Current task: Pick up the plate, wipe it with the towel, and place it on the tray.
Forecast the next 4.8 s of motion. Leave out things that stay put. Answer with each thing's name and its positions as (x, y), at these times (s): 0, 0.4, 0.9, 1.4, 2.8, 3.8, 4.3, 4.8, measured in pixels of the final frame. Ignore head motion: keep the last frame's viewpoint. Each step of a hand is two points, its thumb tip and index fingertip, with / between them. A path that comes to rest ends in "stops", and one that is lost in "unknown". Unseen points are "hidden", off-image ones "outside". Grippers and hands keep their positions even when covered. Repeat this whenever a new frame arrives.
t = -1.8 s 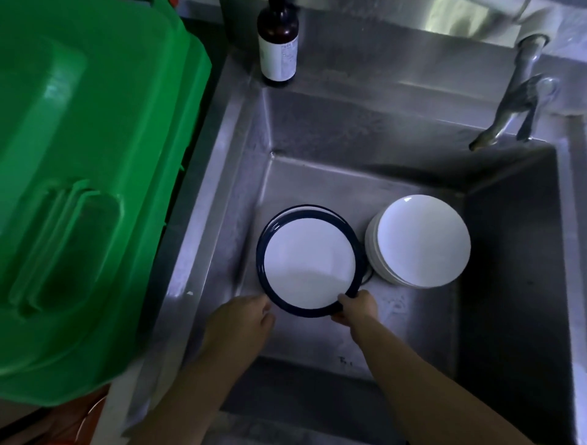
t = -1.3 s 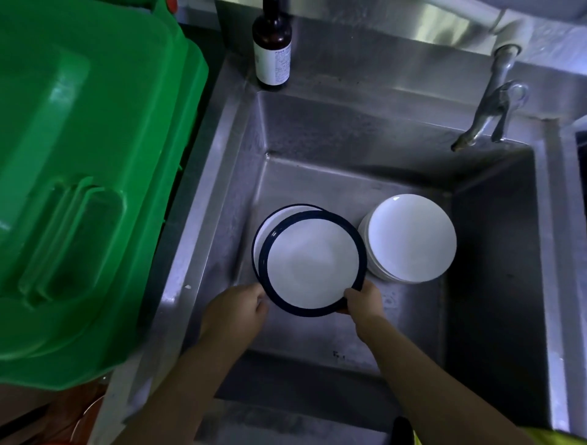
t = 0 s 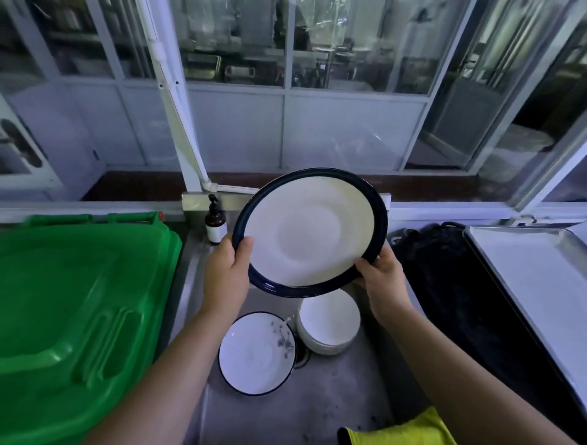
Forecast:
white plate with wide navy rim: (310, 232) (355, 255) (342, 336) (339, 358) (314, 230) (302, 224) (341, 215) (366, 196)
yellow towel with black trim: (404, 432) (404, 432) (404, 432) outside (342, 232) (319, 193) (340, 181) (388, 175)
left hand: (247, 234)/(246, 248) (300, 260)/(292, 273) (308, 334)/(313, 364) (309, 356)/(312, 384) (244, 205)/(254, 238) (240, 175)/(244, 203) (282, 168)/(281, 203) (299, 158)/(299, 191)
right hand: (356, 260)/(357, 239) (389, 280)/(393, 261) (412, 399)/(405, 399) (428, 439)/(426, 432) (338, 219)/(334, 183) (313, 140)/(320, 107) (330, 123)/(330, 78) (393, 134)/(400, 95)

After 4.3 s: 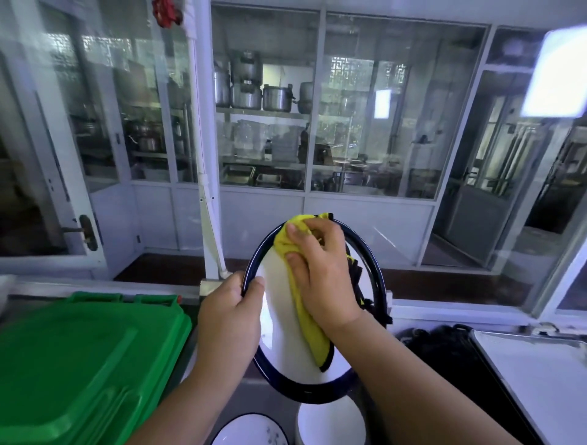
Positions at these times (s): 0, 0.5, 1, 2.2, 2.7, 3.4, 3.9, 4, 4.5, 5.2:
white plate with wide navy rim: (303, 310) (325, 297) (318, 284) (315, 270) (335, 284) (344, 318) (345, 303) (341, 312) (344, 292) (337, 317)
yellow towel with black trim: (301, 284) (347, 281) (329, 315) (347, 343) (375, 279) (374, 280) (397, 286) (392, 289) (397, 280) (384, 296)
left hand: (257, 275)/(255, 299) (267, 269)/(268, 291) (259, 255)/(254, 286) (261, 246)/(259, 275) (275, 255)/(265, 290) (289, 268)/(268, 302) (300, 260)/(294, 259) (328, 247)/(311, 247) (300, 238)/(283, 271) (343, 244)/(305, 261)
right hand: (293, 246)/(293, 221) (345, 252)/(349, 226) (306, 325)/(288, 306) (331, 334)/(319, 313) (354, 260)/(346, 236) (345, 240)/(357, 224) (376, 245)/(383, 244) (359, 250)/(376, 249) (381, 240)/(390, 239) (349, 259)/(376, 253)

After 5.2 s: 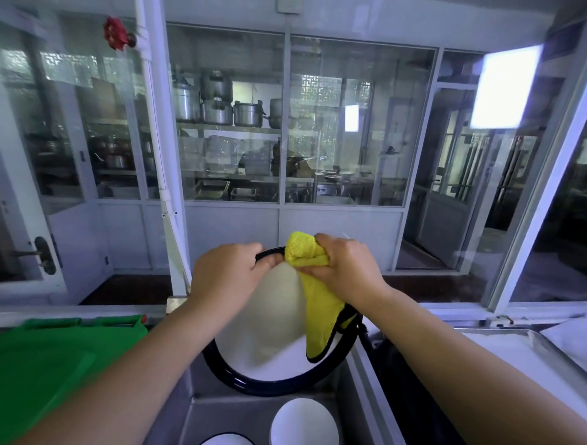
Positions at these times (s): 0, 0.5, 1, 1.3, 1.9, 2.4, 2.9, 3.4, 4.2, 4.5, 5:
white plate with wide navy rim: (280, 319) (277, 275) (284, 319) (287, 309) (295, 280) (293, 282) (312, 293) (298, 295) (293, 303) (285, 280) (294, 289)
yellow towel with black trim: (320, 295) (325, 289) (324, 295) (331, 286) (340, 286) (340, 303) (290, 305) (322, 310) (348, 280) (359, 306) (339, 313)
left hand: (284, 249)/(248, 268) (215, 246)/(220, 277) (288, 248)/(260, 261) (265, 244)/(237, 271) (243, 247)/(238, 272) (238, 239)/(226, 275) (260, 254)/(250, 290) (251, 251)/(237, 287) (240, 254)/(226, 288) (224, 239)/(219, 265) (293, 266)/(273, 248)
right hand: (292, 263)/(317, 257) (337, 251)/(338, 257) (297, 261)/(316, 254) (316, 251)/(332, 251) (349, 246)/(354, 253) (346, 265)/(366, 269) (288, 269)/(306, 244) (314, 287)/(322, 251) (343, 241)/(351, 217) (343, 269)/(343, 262) (343, 280)/(347, 280)

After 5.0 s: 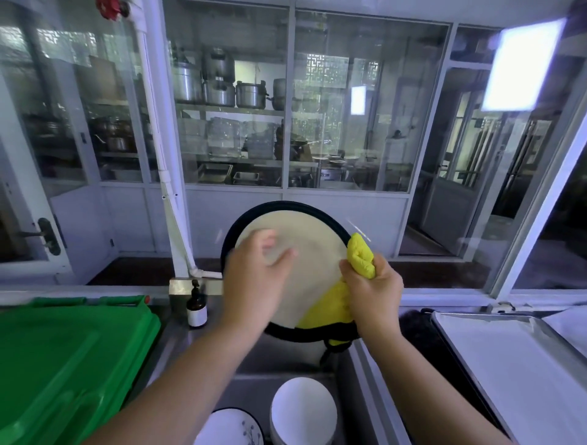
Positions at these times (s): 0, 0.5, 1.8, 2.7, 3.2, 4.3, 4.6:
white plate with wide navy rim: (293, 271) (262, 261) (280, 288) (282, 292) (280, 262) (287, 249) (285, 258)
yellow towel with black trim: (339, 295) (300, 305) (309, 302) (322, 295) (296, 344) (312, 320) (335, 297)
left hand: (292, 247)/(273, 228) (280, 248)/(276, 265) (257, 283)/(258, 270) (261, 279)/(261, 267) (257, 254)/(255, 244) (253, 244)/(259, 237) (248, 258)/(254, 247)
right hand: (344, 263)/(348, 262) (308, 294)/(307, 281) (312, 283)/(311, 260) (323, 254)/(315, 238) (310, 315)/(314, 296) (315, 301)/(315, 281) (345, 259)/(345, 241)

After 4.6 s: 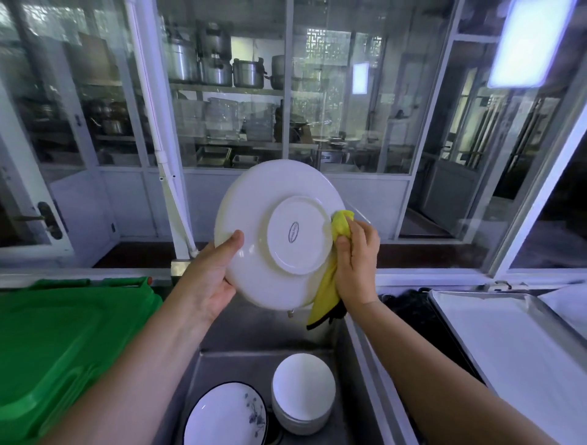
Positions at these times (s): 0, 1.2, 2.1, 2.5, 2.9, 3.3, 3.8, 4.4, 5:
white plate with wide navy rim: (282, 235) (255, 242) (230, 257) (245, 287) (309, 292) (418, 290) (449, 295) (499, 314) (567, 320)
yellow towel with black trim: (332, 273) (316, 275) (305, 291) (312, 296) (369, 296) (461, 331) (472, 308) (586, 422) outside
left hand: (245, 234)/(251, 224) (228, 241)/(233, 229) (174, 268)/(194, 246) (231, 275)/(227, 262) (317, 264)/(293, 262) (394, 260)/(379, 265) (425, 267)/(416, 279) (491, 292)/(476, 298) (570, 324)/(553, 322)
right hand: (342, 236)/(342, 219) (314, 249)/(307, 238) (325, 228)/(308, 232) (303, 225)/(325, 257) (362, 228)/(382, 255) (495, 283)/(482, 269) (463, 295)/(476, 285) (572, 386)/(578, 373) outside

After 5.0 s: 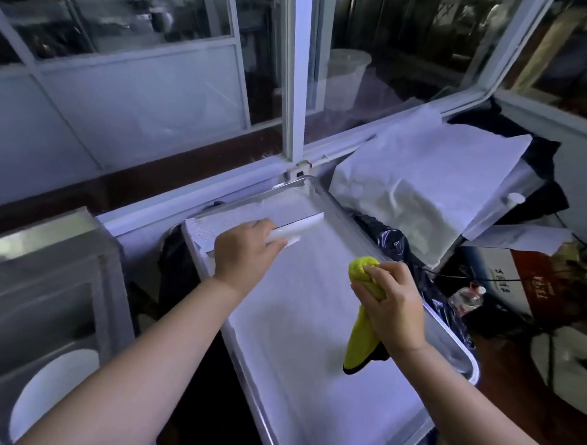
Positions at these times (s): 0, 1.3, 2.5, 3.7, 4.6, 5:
white plate with wide navy rim: (283, 230) (284, 241) hidden hidden hidden outside
yellow towel with black trim: (364, 317) (330, 309) outside outside hidden hidden
left hand: (282, 237)/(270, 237) (265, 300)/(270, 292) outside outside unknown
right hand: (354, 286)/(362, 273) (318, 277)/(325, 264) outside outside unknown

